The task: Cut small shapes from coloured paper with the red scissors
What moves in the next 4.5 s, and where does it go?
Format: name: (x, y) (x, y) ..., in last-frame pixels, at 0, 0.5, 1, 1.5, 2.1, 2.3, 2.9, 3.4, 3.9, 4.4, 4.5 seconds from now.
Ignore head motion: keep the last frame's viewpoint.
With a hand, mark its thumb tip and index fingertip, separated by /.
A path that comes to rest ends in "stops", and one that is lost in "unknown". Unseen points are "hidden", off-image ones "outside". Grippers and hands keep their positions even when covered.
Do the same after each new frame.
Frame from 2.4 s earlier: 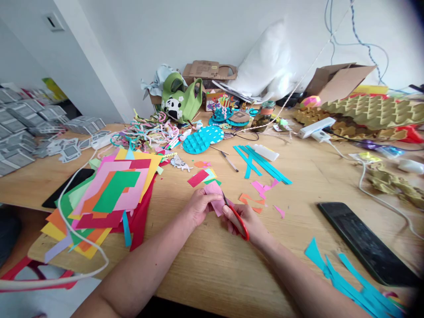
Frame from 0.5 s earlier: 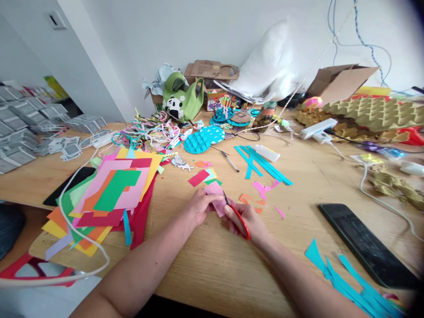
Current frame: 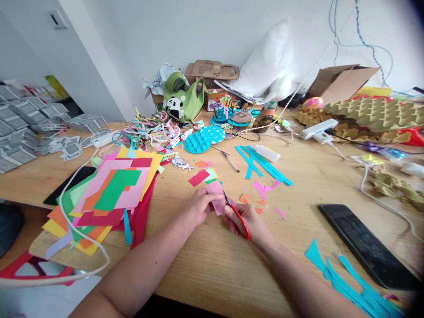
small pink paper piece: (217, 196) (216, 195) (216, 196) (218, 193) (219, 190) (219, 190) (219, 190) (221, 188) stops

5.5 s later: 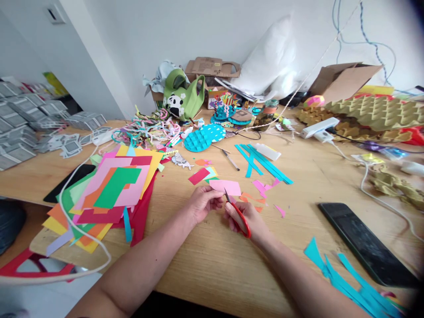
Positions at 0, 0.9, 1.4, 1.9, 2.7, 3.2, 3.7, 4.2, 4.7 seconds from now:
right hand: (221, 206)/(228, 221) (220, 208)/(229, 224) (219, 211)/(227, 224) (219, 211)/(226, 225) (217, 213)/(231, 228) (217, 215)/(231, 228) (217, 214)/(232, 228) (220, 208)/(229, 223) (220, 207)/(228, 223)

